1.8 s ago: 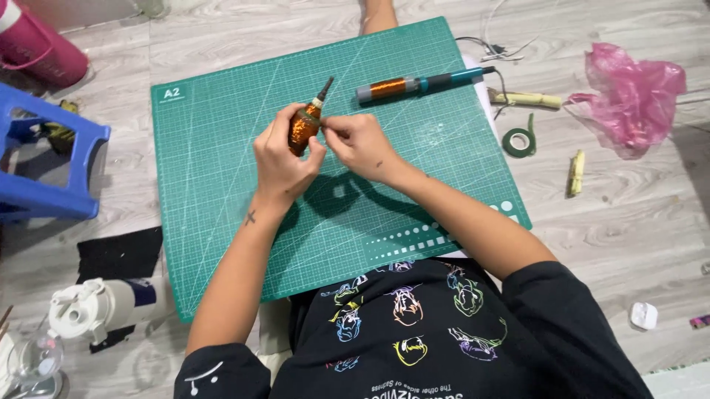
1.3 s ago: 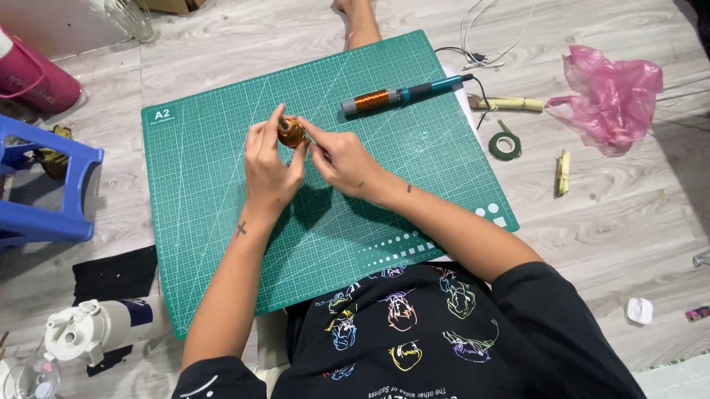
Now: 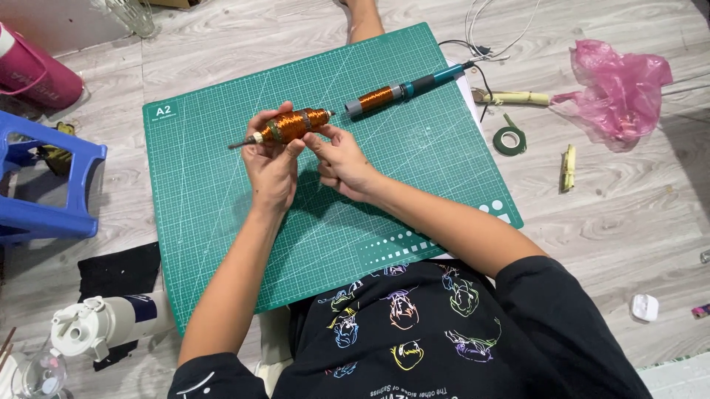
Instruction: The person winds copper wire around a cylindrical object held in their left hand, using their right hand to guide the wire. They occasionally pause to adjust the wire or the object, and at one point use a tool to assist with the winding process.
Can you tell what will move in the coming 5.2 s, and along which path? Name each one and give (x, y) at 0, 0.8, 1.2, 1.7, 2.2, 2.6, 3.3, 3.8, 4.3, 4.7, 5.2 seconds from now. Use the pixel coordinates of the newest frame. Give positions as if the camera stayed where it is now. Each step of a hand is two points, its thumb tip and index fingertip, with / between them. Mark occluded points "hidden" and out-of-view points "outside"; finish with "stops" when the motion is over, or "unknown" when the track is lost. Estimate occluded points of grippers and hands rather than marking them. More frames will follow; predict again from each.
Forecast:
copper-wound motor armature: (288, 126) (309, 119) (313, 115) (306, 120) (301, 123) (298, 122) (282, 120) (284, 119) (296, 131) (313, 150) (328, 174)
left hand: (307, 140)/(278, 110) (325, 147)/(293, 118) (287, 133)/(280, 97) (316, 140)/(294, 109) (310, 139)/(290, 105) (309, 138)/(295, 113) (276, 123)/(296, 115) (276, 122)/(298, 113) (286, 136)/(310, 124) (305, 153)/(302, 134) (329, 178)/(326, 154)
right hand: (308, 130)/(304, 129) (322, 110)/(314, 123) (327, 108)/(327, 124) (316, 120)/(316, 126) (311, 124)/(305, 117) (307, 127)/(303, 112) (301, 145)/(298, 141) (306, 145)/(303, 145) (318, 139)/(314, 139) (326, 129)/(334, 134) (326, 125)/(329, 124)

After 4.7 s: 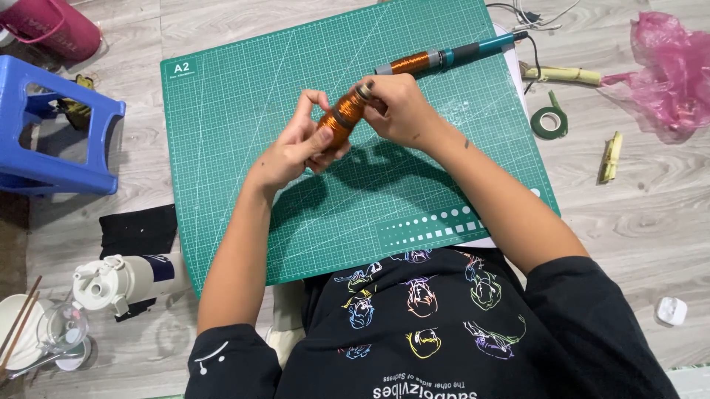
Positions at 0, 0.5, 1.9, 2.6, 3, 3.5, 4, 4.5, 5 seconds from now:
copper-wound motor armature: (339, 121) (353, 148) (316, 93) (319, 97) (322, 98) (320, 106) (330, 135) (328, 142) (313, 115)
left hand: (331, 123)/(328, 103) (354, 152)/(351, 126) (303, 116)/(311, 80) (308, 113)/(314, 83) (309, 117)/(315, 82) (301, 122)/(313, 86) (308, 145)/(318, 121) (313, 147)/(311, 133) (297, 132)/(289, 98)
right hand: (354, 97)/(363, 104) (355, 93)/(359, 93) (332, 141)/(333, 138) (330, 136)/(326, 130) (330, 132)/(329, 129) (336, 125)/(338, 124) (347, 115)/(344, 113) (337, 116)/(338, 115) (338, 135)/(330, 131)

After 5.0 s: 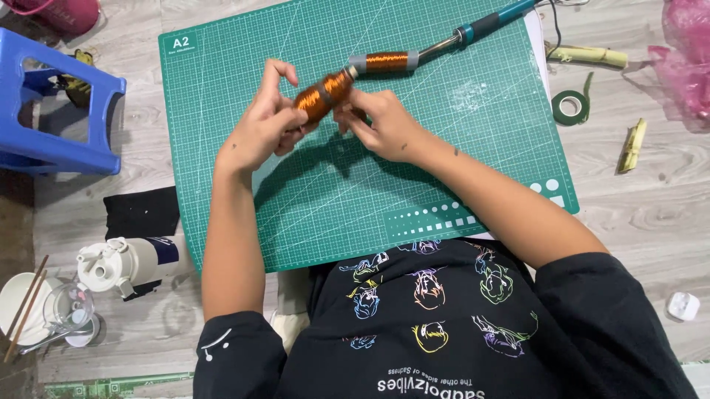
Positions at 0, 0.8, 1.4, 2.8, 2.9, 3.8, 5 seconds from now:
copper-wound motor armature: (318, 98) (323, 101) (323, 93) (273, 68) (271, 69) (270, 67) (282, 71)
grey spool of copper wire: (386, 62) (386, 62) (386, 62) (386, 62) (386, 62) (386, 62) (384, 112)
teal soldering iron: (481, 28) (481, 28) (481, 28) (482, 7) (486, 5) (503, 37) (443, 82)
left hand: (301, 116)/(293, 79) (313, 114)/(326, 96) (332, 109)/(329, 107) (287, 76)/(283, 85) (285, 77)/(282, 86) (285, 75)/(278, 85) (297, 80)/(292, 88)
right hand: (344, 120)/(336, 115) (341, 122)/(340, 122) (339, 124)/(338, 119) (460, 22)/(458, 4) (467, 22)/(464, 1) (498, 57)/(490, 38) (434, 103)/(420, 79)

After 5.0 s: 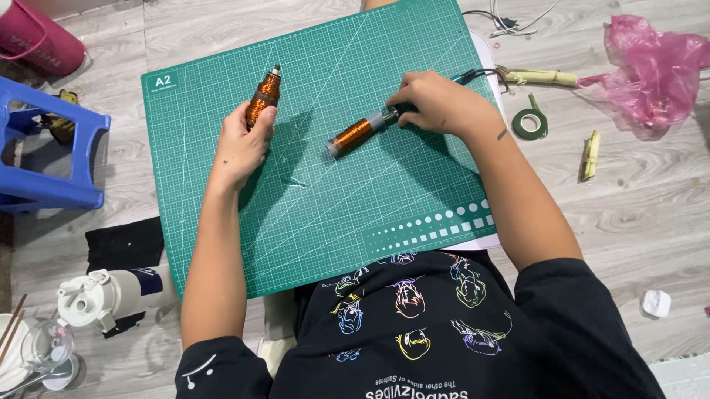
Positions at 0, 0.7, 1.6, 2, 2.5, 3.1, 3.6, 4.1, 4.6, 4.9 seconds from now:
copper-wound motor armature: (262, 102) (254, 100) (166, 83) (163, 81) (204, 90) (280, 130) (303, 146) (280, 124) (315, 150) (292, 119)
grey spool of copper wire: (354, 135) (360, 125) (397, 84) (402, 87) stops
teal soldering iron: (410, 105) (412, 95) (447, 67) stops
loose tangle of thin copper wire: hidden hidden (280, 117) (280, 117) (280, 117) (301, 105) (316, 97) (324, 100) (324, 87) (328, 97)
left hand: (276, 109)/(271, 116) (267, 105)/(265, 112) (171, 80)/(185, 75) (169, 83)/(182, 74) (214, 94)/(224, 81) (294, 148)/(285, 110) (299, 157)/(296, 138) (273, 135)/(271, 110) (305, 162)/(304, 142) (292, 132)/(283, 110)
right hand: (405, 124)/(392, 103) (400, 114)/(385, 102) (435, 88)/(422, 62) (416, 89)/(403, 56) (270, 116)/(247, 54) (306, 114)/(314, 126) (323, 112)/(326, 117) (322, 135)/(312, 140) (329, 121)/(333, 119) (324, 135)/(333, 138)

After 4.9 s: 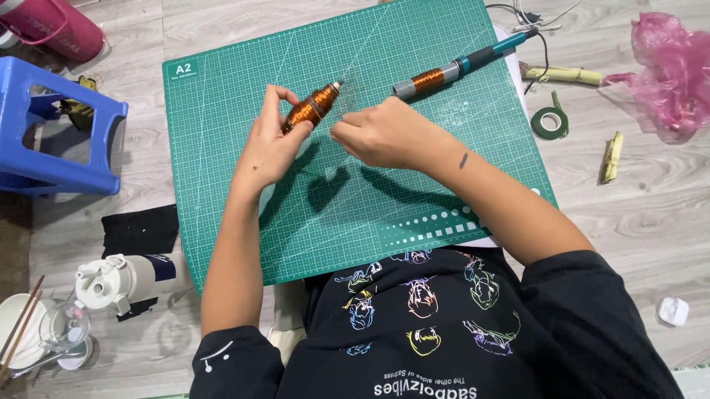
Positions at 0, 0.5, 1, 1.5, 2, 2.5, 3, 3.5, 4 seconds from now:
copper-wound motor armature: (308, 112) (331, 152) (318, 127) (321, 135) (331, 149) (314, 109) (294, 94) (290, 96) (298, 95)
loose tangle of thin copper wire: (346, 91) (341, 87) (344, 81) (341, 82) (340, 83) (336, 71) (334, 87) (342, 87) (343, 80)
left hand: (308, 125)/(299, 102) (327, 161)/(328, 137) (316, 137)/(310, 119) (313, 143)/(320, 118) (332, 158)/(326, 142) (328, 114)/(325, 110) (297, 90)/(313, 96) (309, 97)/(303, 97) (308, 93)/(313, 99)
right hand: (340, 129)/(350, 132) (347, 122)/(352, 130) (347, 123)/(354, 128) (350, 124)/(357, 135) (344, 121)/(345, 124) (341, 120)/(336, 114) (356, 89)/(338, 86) (334, 118)/(340, 111) (331, 116)/(359, 128)

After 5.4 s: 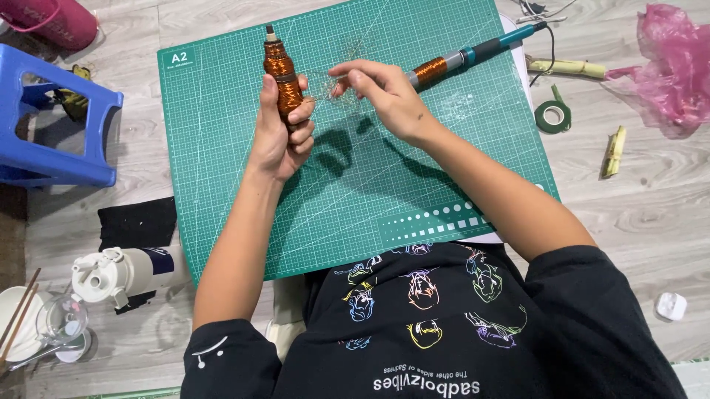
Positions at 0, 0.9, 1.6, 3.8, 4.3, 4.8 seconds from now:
copper-wound motor armature: (283, 85) (264, 75) (236, 75) (237, 81) (230, 75) (223, 74)
loose tangle of thin copper wire: (344, 86) (346, 71) (343, 68) (338, 73) (337, 71) (335, 67)
left hand: (262, 77)/(300, 85) (245, 65)/(280, 73) (220, 66)/(248, 76) (224, 64)/(251, 80) (223, 64)/(248, 79) (213, 63)/(240, 76)
right hand: (353, 77)/(329, 74) (391, 32)/(384, 31) outside outside unknown

